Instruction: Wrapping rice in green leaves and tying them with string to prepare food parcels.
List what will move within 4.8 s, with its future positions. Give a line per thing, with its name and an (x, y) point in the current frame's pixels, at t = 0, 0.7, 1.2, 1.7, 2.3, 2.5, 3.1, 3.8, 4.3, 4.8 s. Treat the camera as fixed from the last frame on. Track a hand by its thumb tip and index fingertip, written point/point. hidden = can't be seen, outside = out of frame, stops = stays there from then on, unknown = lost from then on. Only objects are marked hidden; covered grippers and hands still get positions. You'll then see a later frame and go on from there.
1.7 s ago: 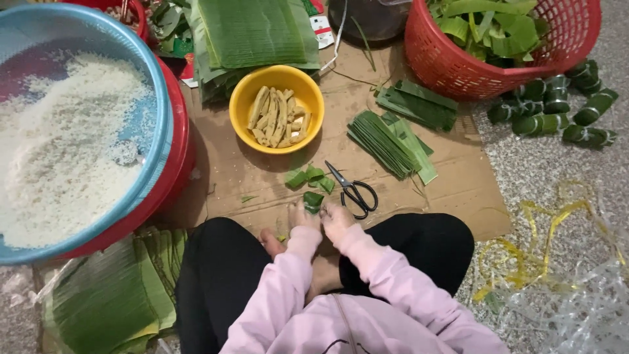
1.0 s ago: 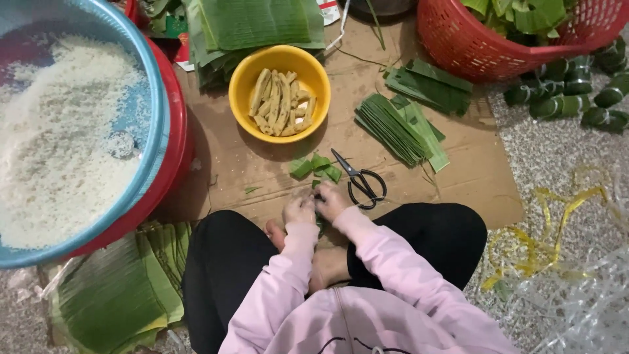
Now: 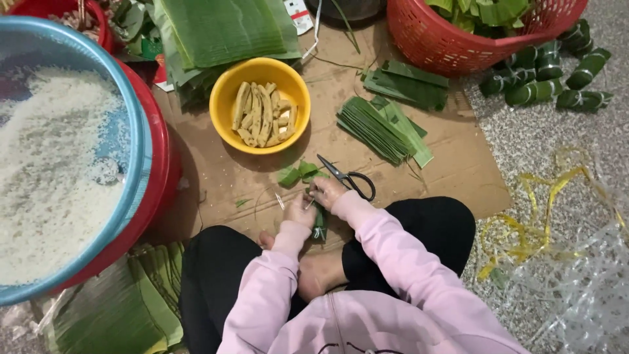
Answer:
green leaf-wrapped rice parcel: (318, 216) (307, 216) (311, 217) (310, 219) (312, 210) (311, 210) (315, 213) (317, 218) (315, 208) (313, 201)
left hand: (309, 206)/(307, 202) (298, 200)/(292, 202) (301, 200)/(294, 203) (297, 201)/(294, 200) (304, 198)/(300, 200) (305, 198)/(300, 202) (297, 187)/(297, 193) (308, 201)/(304, 199) (305, 197)/(301, 194) (308, 191)/(306, 197)
right hand: (308, 195)/(312, 191) (306, 204)/(304, 192) (307, 202)/(310, 199) (302, 195)/(299, 193) (311, 193)/(314, 189) (308, 191)/(307, 191) (304, 197)/(304, 191) (306, 192)/(309, 190) (313, 191)/(313, 184) (314, 201)/(310, 205)

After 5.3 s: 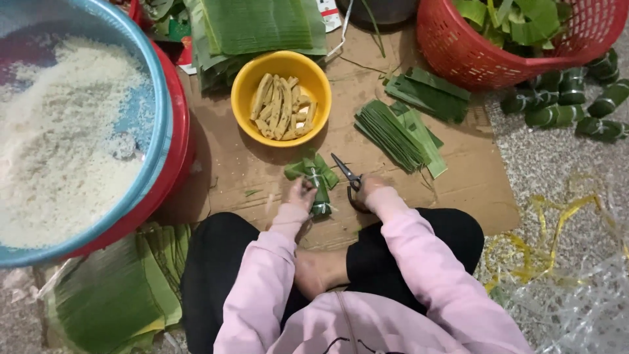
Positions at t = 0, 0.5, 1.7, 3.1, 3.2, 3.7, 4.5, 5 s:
green leaf-wrapped rice parcel: (319, 194) (322, 195) (328, 226) (332, 229) (333, 227) (331, 224) (325, 219) (326, 217)
black-handled scissors: (353, 181) (354, 190) (374, 178) stops
translucent white tying string: (314, 178) (320, 183) (325, 208) (329, 217) (330, 218) (327, 211) (324, 205) (325, 206)
left hand: (316, 191)/(309, 188) (300, 206)/(290, 204) (323, 235)/(323, 217) (330, 218)/(314, 202) (329, 225)/(315, 205) (342, 248)/(305, 203) (339, 245)/(313, 203) (341, 244)/(315, 202)
right hand: (358, 196)/(362, 190) (357, 210)/(364, 179) (332, 253)/(343, 206) (340, 233)/(346, 233) (345, 231)/(346, 235) (345, 245)/(340, 235) (343, 234)/(337, 231) (349, 251)/(347, 252)

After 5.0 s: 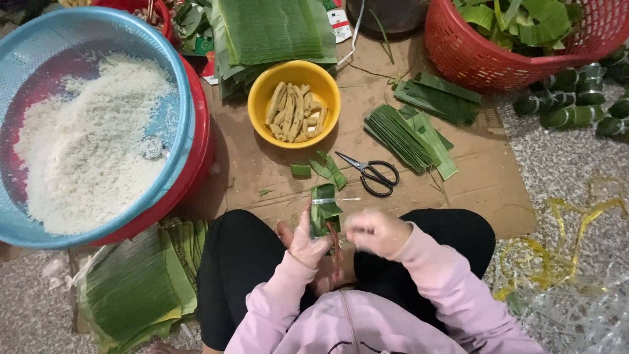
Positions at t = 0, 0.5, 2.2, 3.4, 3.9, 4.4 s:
green leaf-wrapped rice parcel: (324, 211) (329, 219) (278, 193) (326, 217) (334, 207) (477, 165)
translucent white tying string: (323, 201) (330, 200) (273, 179) (324, 203) (334, 214) hidden
reddish-brown string: (334, 241) (328, 223) hidden (338, 266) (339, 265) (323, 234)
left hand: (340, 239)/(315, 199) (331, 255)/(324, 207) (284, 192)/(266, 187) (341, 226)/(322, 201) (343, 216)/(318, 197) (302, 219)/(302, 202)
right hand: (344, 242)/(342, 244) (343, 229)/(340, 226) outside (330, 209)/(329, 198) (349, 202)/(347, 190) (487, 176)/(477, 174)

